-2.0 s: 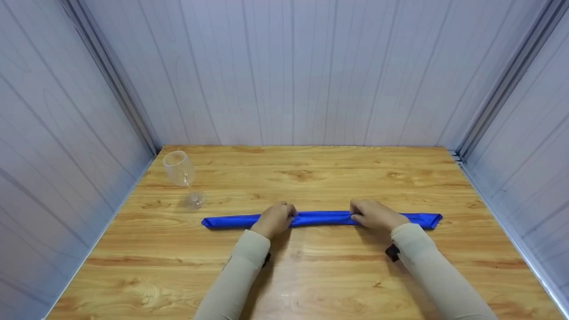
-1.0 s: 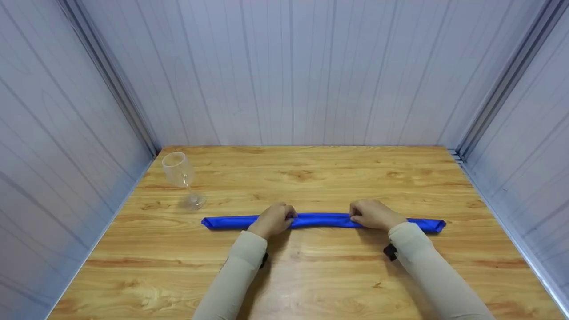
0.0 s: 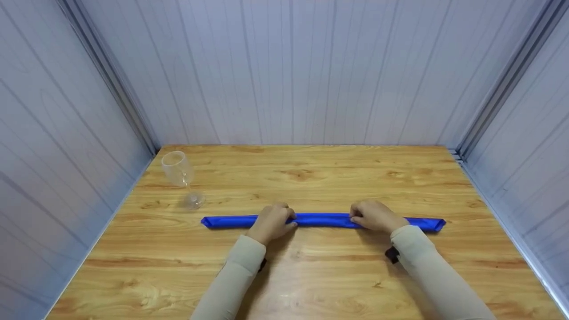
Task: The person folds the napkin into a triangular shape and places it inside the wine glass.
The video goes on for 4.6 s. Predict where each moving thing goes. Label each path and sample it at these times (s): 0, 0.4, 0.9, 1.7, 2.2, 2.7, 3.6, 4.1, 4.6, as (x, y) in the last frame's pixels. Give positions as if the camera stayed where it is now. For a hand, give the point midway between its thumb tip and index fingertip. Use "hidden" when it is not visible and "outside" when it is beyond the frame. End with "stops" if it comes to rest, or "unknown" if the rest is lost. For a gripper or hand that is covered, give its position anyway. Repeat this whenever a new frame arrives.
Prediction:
left hand: (293, 220) (292, 218) (292, 216) (291, 216) (292, 216) (292, 216) (310, 216) stops
right hand: (349, 218) (349, 219) (349, 219) (348, 224) (347, 219) (347, 217) (348, 218) (347, 216) (333, 216)

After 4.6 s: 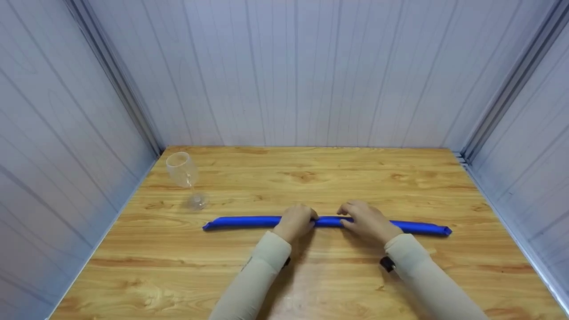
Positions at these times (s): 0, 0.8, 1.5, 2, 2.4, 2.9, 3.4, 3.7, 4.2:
blue cloth napkin: (327, 221) (328, 222) (328, 221) (328, 219) (329, 216) (331, 209) (330, 206) (330, 199) (331, 191)
left hand: (314, 219) (315, 222) (316, 220) (316, 217) (319, 213) (322, 207) (318, 207) (318, 198) (319, 190)
right hand: (336, 218) (336, 221) (336, 221) (334, 221) (333, 218) (335, 212) (335, 207) (335, 200) (335, 193)

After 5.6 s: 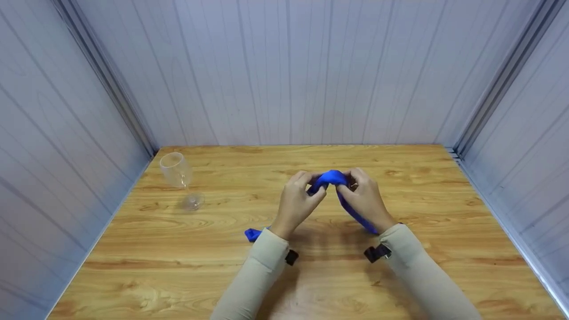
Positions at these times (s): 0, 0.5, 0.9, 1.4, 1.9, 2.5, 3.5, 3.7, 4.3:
blue cloth napkin: (333, 179) (334, 177) (333, 182) (331, 190) (334, 195) (334, 198) (334, 198) (333, 198) hidden
left hand: (320, 180) (323, 173) (326, 165) (327, 162) (335, 166) stops
right hand: (335, 180) (333, 177) (336, 169) (340, 166) (342, 168) (343, 170) (320, 190) (319, 189) unknown

